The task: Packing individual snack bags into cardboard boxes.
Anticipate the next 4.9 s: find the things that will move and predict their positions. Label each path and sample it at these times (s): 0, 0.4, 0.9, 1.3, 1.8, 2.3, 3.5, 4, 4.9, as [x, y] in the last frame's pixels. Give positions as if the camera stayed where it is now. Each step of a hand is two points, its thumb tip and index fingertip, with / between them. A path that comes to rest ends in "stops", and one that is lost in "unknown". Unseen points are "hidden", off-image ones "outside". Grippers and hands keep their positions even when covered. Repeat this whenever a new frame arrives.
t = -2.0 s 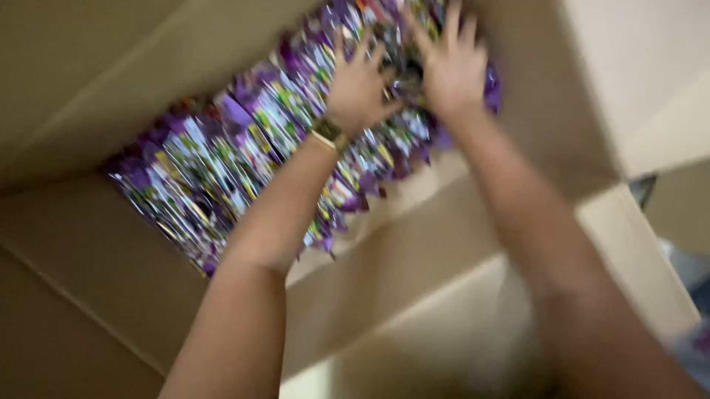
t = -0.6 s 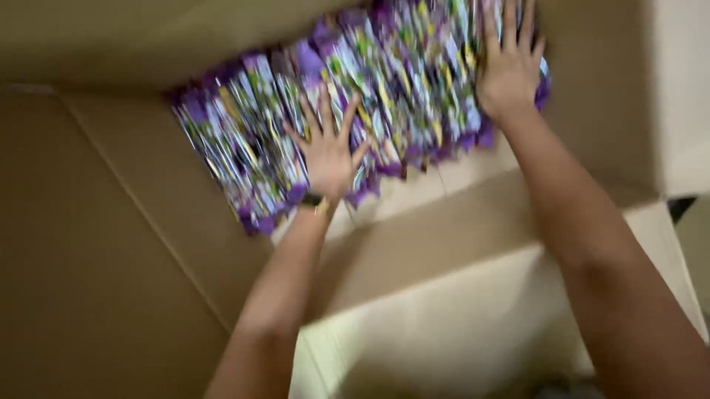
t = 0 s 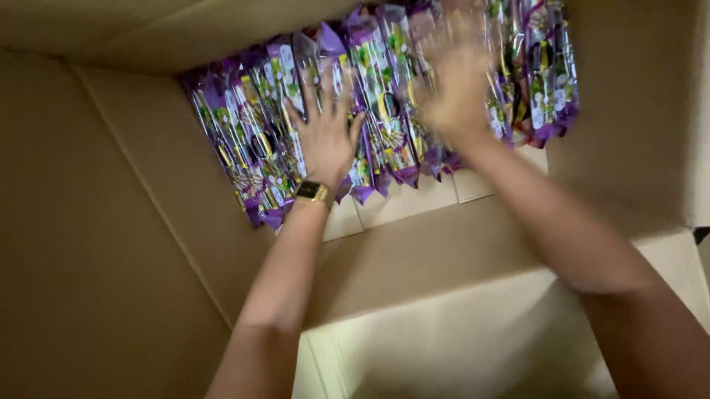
left hand: [365, 111]/[348, 70] [357, 108]/[344, 66] [356, 112]/[338, 68] [350, 118]/[334, 72] [346, 128]/[338, 79] [347, 123]/[320, 75] [334, 121]/[320, 78] [358, 133]/[354, 88] [366, 130]/[360, 108]
right hand: [404, 88]/[417, 40] [368, 95]/[368, 47] [359, 109]/[373, 98] [367, 97]/[372, 103] [349, 104]/[368, 93] [363, 109]/[369, 112] [334, 117]/[341, 66] [381, 95]/[377, 56] [398, 100]/[382, 52]

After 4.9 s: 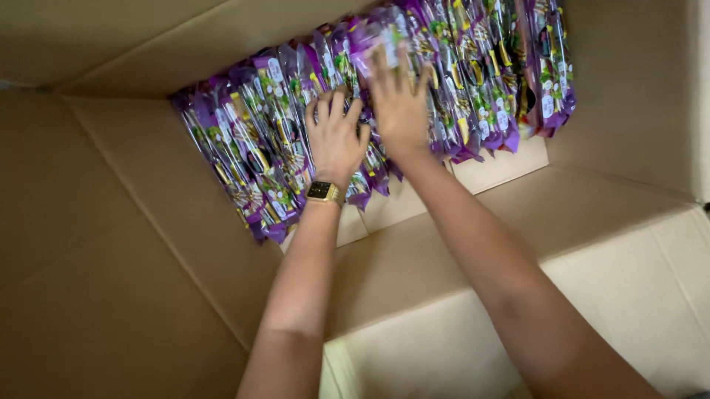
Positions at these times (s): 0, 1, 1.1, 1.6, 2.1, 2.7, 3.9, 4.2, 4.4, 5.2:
bunch of purple snack bags: [549, 64] [571, 60] [499, 95] [425, 197] stops
large cardboard box: [399, 194] [399, 194] [399, 194] [399, 194] [399, 194] [399, 194] [339, 235] [351, 234] stops
left hand: [364, 125]/[356, 104] [389, 121]/[372, 90] [397, 122]/[385, 83] [418, 122]/[388, 60] [403, 110]/[360, 72] outside outside outside outside outside
right hand: [393, 95]/[375, 48] [563, 91]/[611, 64] [559, 150]/[587, 108] [436, 150]/[437, 100] [430, 52]/outside [280, 185]/[261, 138] [223, 206]/[195, 180] [211, 211]/[171, 181] [211, 210]/[185, 168] [226, 165]/[238, 125]

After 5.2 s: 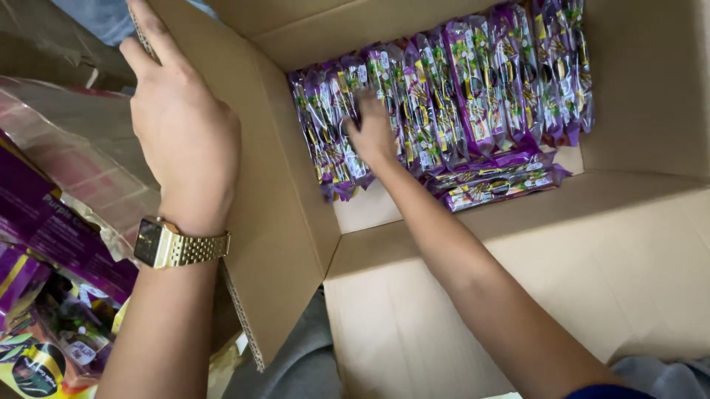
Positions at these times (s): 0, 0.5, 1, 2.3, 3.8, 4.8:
bunch of purple snack bags: [496, 180] [496, 180] [496, 180] [496, 180] [496, 180] [479, 164]
large cardboard box: [449, 183] [456, 183] [456, 180] [462, 168] [458, 165] [443, 156]
left hand: [194, 102]/outside [199, 105]/outside [204, 109]/[140, 3] [219, 107]/outside [209, 113]/[159, 33] [181, 92]/[173, 95]
right hand: [344, 118]/[361, 85] [372, 113]/[389, 82] [411, 109]/[433, 79] [482, 80]/[507, 51] [537, 54]/[571, 25] [500, 177]/[460, 143]

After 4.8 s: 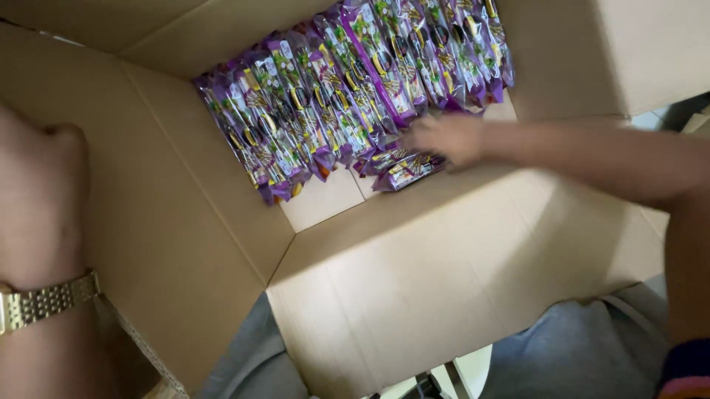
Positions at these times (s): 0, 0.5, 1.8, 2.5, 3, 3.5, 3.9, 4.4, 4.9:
bunch of purple snack bags: [427, 157] [433, 162] [510, 114] hidden hidden hidden outside outside [552, 7]
large cardboard box: [383, 161] [391, 159] [437, 129] stops
left hand: [55, 152]/[45, 156] [43, 175]/outside [378, 61]/[392, 54] [331, 116]/[290, 92] [329, 109]/[307, 76] [510, 32]/[505, 14] [500, 41]/[496, 15] [494, 47]/[492, 17] [499, 42]/[482, 29]
right hand: [446, 171]/[400, 142] [435, 183]/[389, 168] [503, 102]/[479, 20] unknown

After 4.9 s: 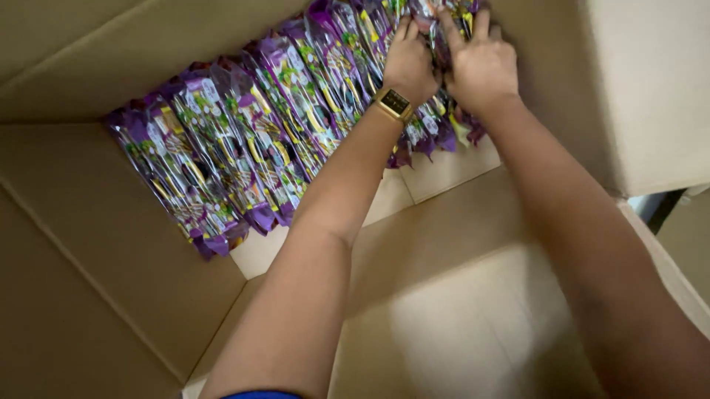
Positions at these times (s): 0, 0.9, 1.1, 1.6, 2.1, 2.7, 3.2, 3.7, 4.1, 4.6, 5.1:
bunch of purple snack bags: [464, 67] [463, 74] [487, 71] stops
left hand: [438, 68]/[420, 49] [412, 92]/[406, 69] [320, 145]/[299, 106] [316, 148]/[289, 107] [306, 156]/[283, 113] [291, 151]/[291, 106] [293, 150]/[291, 119] [299, 151]/[291, 124] [307, 138]/[282, 98] [285, 75]/[284, 42] [297, 140]/[274, 102]
right hand: [451, 73]/[442, 7] [453, 68]/[450, 24] [461, 66]/[458, 29] [375, 85]/[385, 30] [287, 108]/[285, 43] [303, 106]/[285, 67] [320, 99]/[306, 54] [305, 108]/[294, 66] [308, 106]/[290, 59] [330, 144]/[340, 116] [301, 125]/[320, 120]

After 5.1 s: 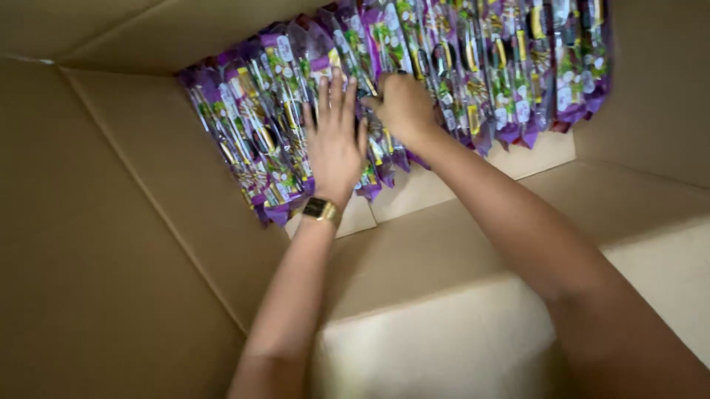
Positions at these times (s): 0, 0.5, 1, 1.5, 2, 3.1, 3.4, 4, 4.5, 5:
left hand: [363, 115]/[347, 73] [352, 108]/[332, 70] [321, 139]/[298, 100] [270, 158]/[255, 142] [251, 156]/[247, 152] [276, 146]/[233, 117] [254, 141]/[222, 114] [415, 147]/[411, 99] [480, 176]/[511, 129] [458, 126]/[453, 79]
right hand: [363, 101]/[382, 97] [378, 96]/[391, 97] [353, 106]/[364, 93] [278, 149]/[268, 112] [276, 153]/[266, 108] [254, 145]/[259, 93] [247, 151]/[238, 108] [412, 77]/[433, 22] [496, 53]/outside [461, 49]/outside

